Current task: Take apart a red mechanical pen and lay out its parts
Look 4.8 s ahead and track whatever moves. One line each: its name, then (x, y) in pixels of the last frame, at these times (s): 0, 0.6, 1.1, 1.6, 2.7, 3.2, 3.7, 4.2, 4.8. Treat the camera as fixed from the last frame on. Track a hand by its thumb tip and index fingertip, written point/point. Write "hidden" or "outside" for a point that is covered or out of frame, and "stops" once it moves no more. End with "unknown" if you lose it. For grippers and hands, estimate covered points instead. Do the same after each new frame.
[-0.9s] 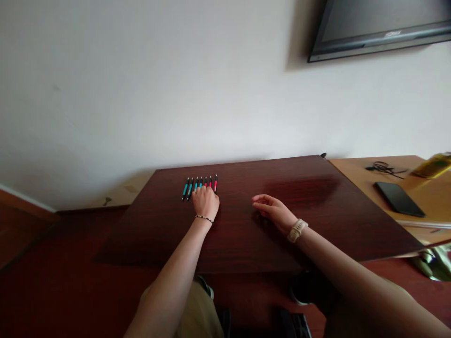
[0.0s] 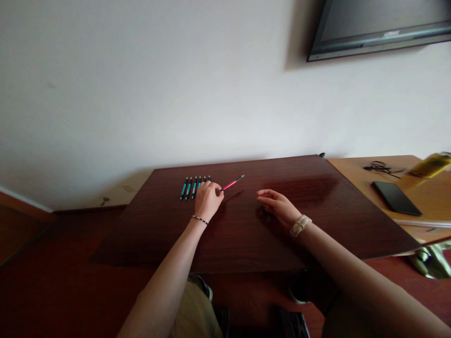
red pen barrel: (230, 184) (239, 199) stops
left hand: (220, 191)/(220, 192) (226, 202)/(227, 200) (227, 201)/(228, 200) (227, 204)/(229, 202) (228, 204)/(231, 200) (228, 201)/(230, 199) (228, 202)/(229, 199) (226, 201)/(228, 200) (226, 200)/(227, 203)

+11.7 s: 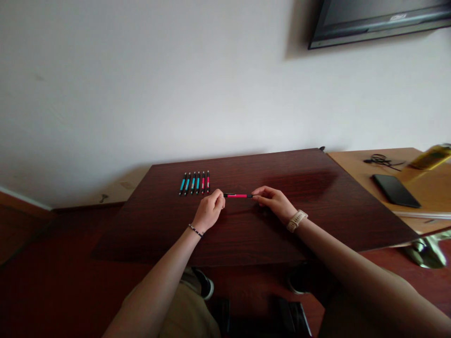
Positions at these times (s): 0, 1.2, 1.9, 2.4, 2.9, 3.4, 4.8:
red pen barrel: (237, 195) (238, 194) (238, 196) (237, 196) (237, 196) (238, 196) (224, 191)
left hand: (222, 196)/(222, 205) (226, 198)/(228, 196) (226, 195)/(225, 206) (225, 193)/(221, 210) (224, 192)/(222, 206) (230, 197)/(230, 199) (214, 185)/(214, 204)

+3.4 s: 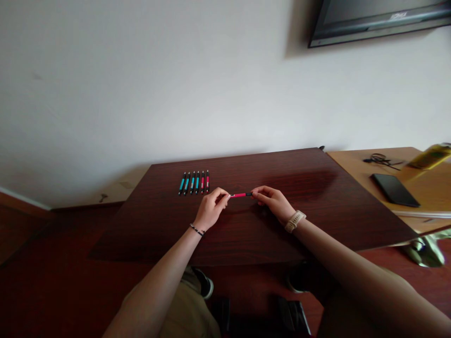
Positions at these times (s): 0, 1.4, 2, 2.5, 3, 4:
red pen barrel: (237, 195) (223, 191) (220, 188) (219, 187) (217, 186) (199, 207)
black pen grip and tip: hidden (251, 191) (253, 189) (255, 188) (262, 181) (275, 189)
thin white ink refill: hidden (240, 190) (240, 187) (241, 184) (255, 173) (265, 187)
left hand: (230, 197)/(229, 199) (213, 185)/(214, 203) (209, 183)/(211, 202) (206, 182)/(210, 200) (205, 182)/(208, 201) (202, 187)/(196, 214)
right hand: (254, 194)/(253, 194) (256, 192)/(254, 192) (258, 190)/(257, 191) (260, 188)/(259, 189) (266, 182)/(263, 184) (278, 189)/(278, 188)

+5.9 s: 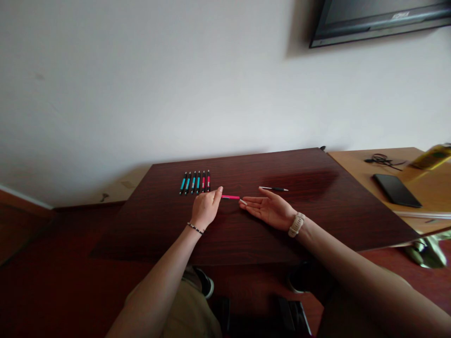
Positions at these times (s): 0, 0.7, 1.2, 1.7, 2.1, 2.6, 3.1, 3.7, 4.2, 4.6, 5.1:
red pen barrel: (230, 197) (234, 195) (237, 195) (233, 201) (229, 205) (231, 206) (240, 206) (240, 206) (236, 206) stops
left hand: (222, 189)/(218, 205) (224, 191)/(224, 201) (238, 200)/(232, 214) (235, 206)/(229, 215) (224, 203)/(219, 214) (223, 204)/(219, 214) (235, 212)/(236, 200) (243, 217)/(248, 197) (241, 217)/(242, 197) (238, 217)/(239, 197) (240, 217)/(240, 203)
right hand: (258, 190)/(244, 198) (248, 202)/(241, 199) (241, 208)/(239, 190) (234, 216)/(231, 196) (227, 217)/(230, 196) (235, 216)/(238, 193) (259, 203)/(251, 198) (259, 205)/(254, 201) (250, 204)/(245, 200) (240, 206)/(237, 202) (243, 210)/(241, 202)

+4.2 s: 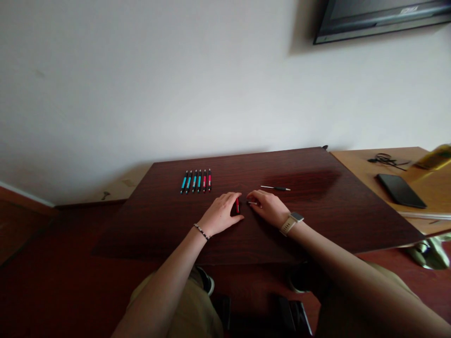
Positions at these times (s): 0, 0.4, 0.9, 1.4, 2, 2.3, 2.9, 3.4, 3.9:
right hand: (253, 203)/(248, 200) (242, 205)/(239, 201) (246, 210)/(243, 202) (250, 206)/(251, 206) (248, 207)/(253, 208) (249, 208)/(252, 210) (254, 206)/(258, 207) (251, 204)/(256, 206) (264, 190)/(267, 193)

